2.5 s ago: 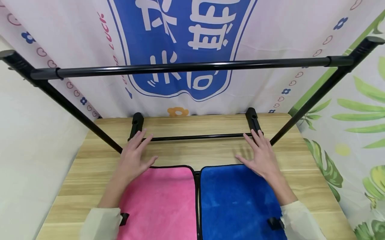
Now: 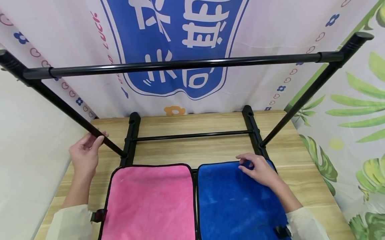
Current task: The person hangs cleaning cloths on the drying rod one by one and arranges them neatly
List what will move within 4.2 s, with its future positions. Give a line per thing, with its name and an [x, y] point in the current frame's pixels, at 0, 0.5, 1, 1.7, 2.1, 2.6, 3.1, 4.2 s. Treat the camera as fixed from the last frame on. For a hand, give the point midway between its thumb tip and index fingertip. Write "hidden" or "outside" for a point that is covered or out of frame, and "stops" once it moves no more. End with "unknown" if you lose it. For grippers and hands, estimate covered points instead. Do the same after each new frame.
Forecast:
right hand: [232, 163] [231, 167] [226, 176] [221, 182] [221, 184] [221, 184] [221, 186] [221, 183]

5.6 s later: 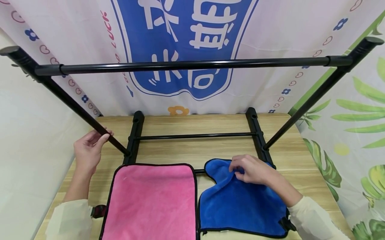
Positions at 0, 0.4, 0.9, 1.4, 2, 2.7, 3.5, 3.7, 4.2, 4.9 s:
blue cleaning cloth: [242, 199] [242, 194] [242, 188] [242, 181] [240, 173] [242, 165] [246, 153] [246, 150] [252, 143] [255, 135]
right hand: [227, 173] [230, 170] [232, 165] [233, 160] [235, 155] [242, 147] [248, 137] [250, 133] [255, 124] [263, 114]

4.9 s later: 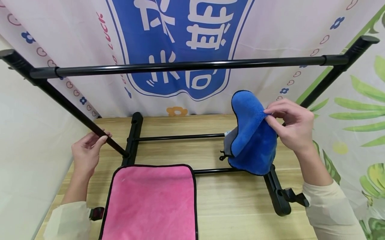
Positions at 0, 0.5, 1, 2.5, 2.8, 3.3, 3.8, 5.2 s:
blue cleaning cloth: [252, 135] [251, 137] [251, 137] [259, 111] [260, 112] [262, 110] stops
left hand: [103, 133] [102, 134] [102, 132] [102, 132] [102, 132] [102, 132] [101, 137] [204, 125]
right hand: [260, 114] [259, 113] [258, 114] [276, 77] [277, 75] [279, 72] [283, 67] [280, 67]

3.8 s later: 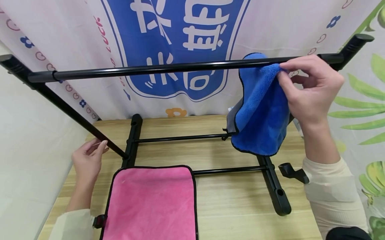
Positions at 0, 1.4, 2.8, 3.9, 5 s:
blue cleaning cloth: [260, 107] [259, 109] [261, 123] [249, 131] [254, 122]
left hand: [101, 139] [201, 126] [235, 98] [244, 97] [233, 90]
right hand: [278, 67] [275, 66] [270, 84] [252, 110] [275, 92]

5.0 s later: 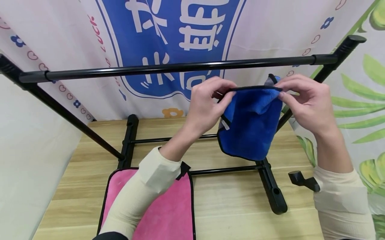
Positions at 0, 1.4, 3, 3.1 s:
blue cleaning cloth: [250, 122] [242, 123] [239, 100] [239, 98]
left hand: [229, 90] [193, 91] [174, 53] [174, 51]
right hand: [271, 92] [294, 91] [316, 56] [316, 53]

